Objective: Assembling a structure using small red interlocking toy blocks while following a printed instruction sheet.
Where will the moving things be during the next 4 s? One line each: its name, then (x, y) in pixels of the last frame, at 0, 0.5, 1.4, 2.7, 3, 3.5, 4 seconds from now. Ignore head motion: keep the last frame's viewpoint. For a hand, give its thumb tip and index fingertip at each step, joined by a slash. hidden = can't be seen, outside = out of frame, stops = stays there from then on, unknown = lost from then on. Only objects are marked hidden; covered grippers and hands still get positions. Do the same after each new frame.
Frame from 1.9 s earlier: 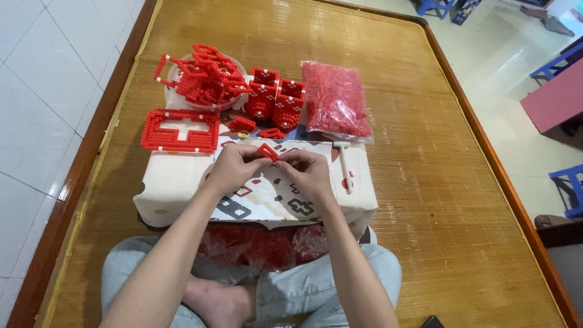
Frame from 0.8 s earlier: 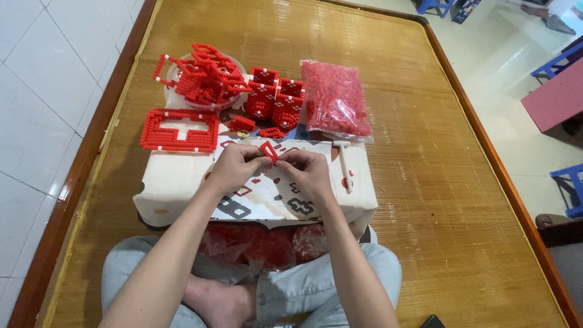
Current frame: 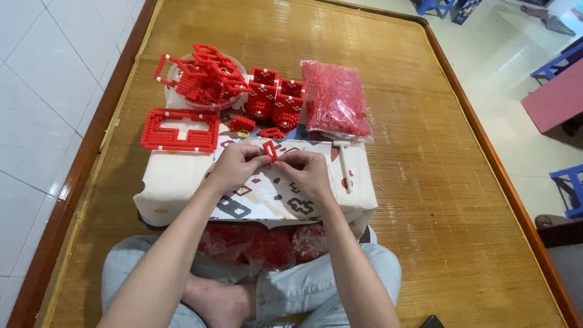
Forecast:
right hand: (275, 164)/(274, 157) (274, 166)/(277, 158) (272, 166)/(278, 159) (273, 167)/(279, 141) (272, 167)/(279, 139) (273, 163)/(275, 155) (275, 162)/(274, 154)

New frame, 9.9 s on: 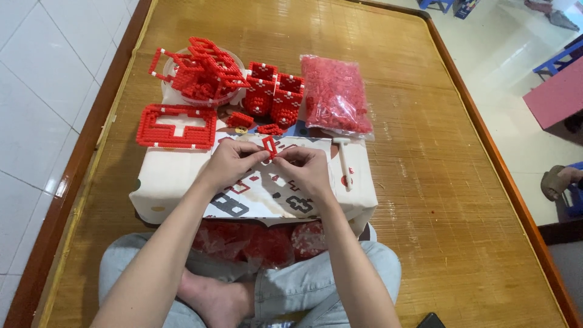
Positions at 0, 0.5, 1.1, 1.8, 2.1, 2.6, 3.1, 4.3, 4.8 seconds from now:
left hand: (270, 153)/(270, 159) (269, 151)/(270, 158) (268, 153)/(271, 158) (265, 147)/(268, 149) (275, 152)/(278, 150) (270, 153)/(267, 149) (274, 159)/(269, 156) (277, 169)/(280, 146) (273, 163)/(273, 152)
right hand: (272, 160)/(273, 154) (272, 160)/(274, 154) (273, 160)/(273, 155) (271, 155)/(276, 145) (273, 154)/(275, 145) (274, 158)/(274, 153) (275, 156)/(276, 154) (272, 158)/(274, 157) (296, 138)/(295, 138)

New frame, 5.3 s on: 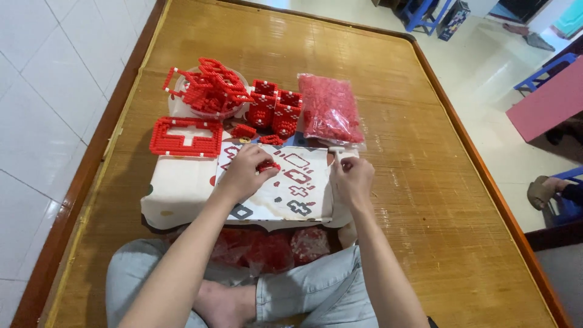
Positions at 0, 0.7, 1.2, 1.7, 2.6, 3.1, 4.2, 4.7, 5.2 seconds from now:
small white toy hammer: (338, 164) (296, 172) (292, 172) (296, 171) (293, 183) (294, 172) (293, 176) stops
right hand: (333, 166)/(336, 167) (297, 176)/(300, 175) (291, 175)/(292, 175) (296, 175)/(296, 177) (299, 176)/(298, 179) (294, 174)/(294, 177) stops

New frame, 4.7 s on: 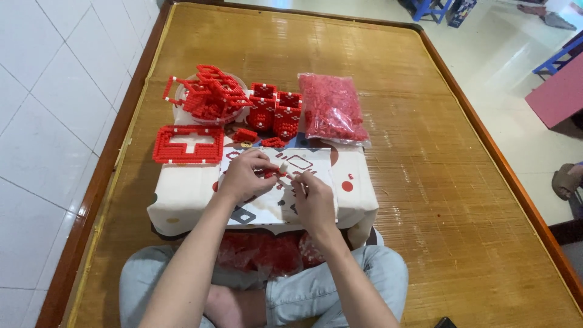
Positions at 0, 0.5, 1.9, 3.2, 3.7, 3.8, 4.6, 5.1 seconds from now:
small white toy hammer: (293, 178) (292, 178) (294, 176) (294, 179) (295, 179) (295, 179) (343, 163) (343, 169)
right hand: (294, 181)/(294, 182) (293, 179)/(292, 182) (296, 180)/(298, 180) (294, 180)/(295, 179) (297, 182)/(298, 180) (295, 183)/(297, 181) (342, 166)/(346, 165) (345, 159)/(346, 156)

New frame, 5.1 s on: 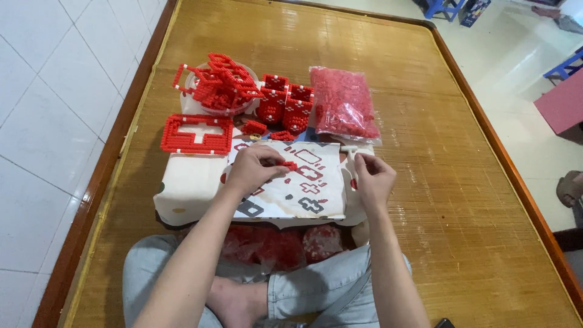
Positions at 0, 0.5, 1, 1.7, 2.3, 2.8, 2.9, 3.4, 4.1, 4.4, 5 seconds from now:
small red rectangular block frame: (287, 165) (285, 163) (287, 165) (296, 165) (295, 166) (295, 165) (297, 165) (313, 154) (324, 146) stops
small knobbly red block assembly: (282, 136) (282, 136) (282, 136) (282, 136) (287, 136) (289, 134) (288, 139) (281, 164) (286, 171) stops
left hand: (289, 172)/(285, 161) (287, 169)/(282, 161) (288, 173)/(281, 162) (276, 151)/(272, 133) (283, 137)/(285, 128) (275, 134)/(282, 125) (275, 129)/(282, 122) (284, 165)/(283, 155) (283, 181)/(286, 162) (281, 185)/(285, 161) (286, 178)/(292, 159)
right hand: (356, 156)/(356, 153) (373, 154)/(371, 155) (299, 169)/(295, 152) (299, 168)/(298, 163) (298, 166)/(296, 163) (305, 164)/(299, 159) (309, 164)/(303, 156) (313, 157)/(313, 145) (325, 150)/(328, 138) stops

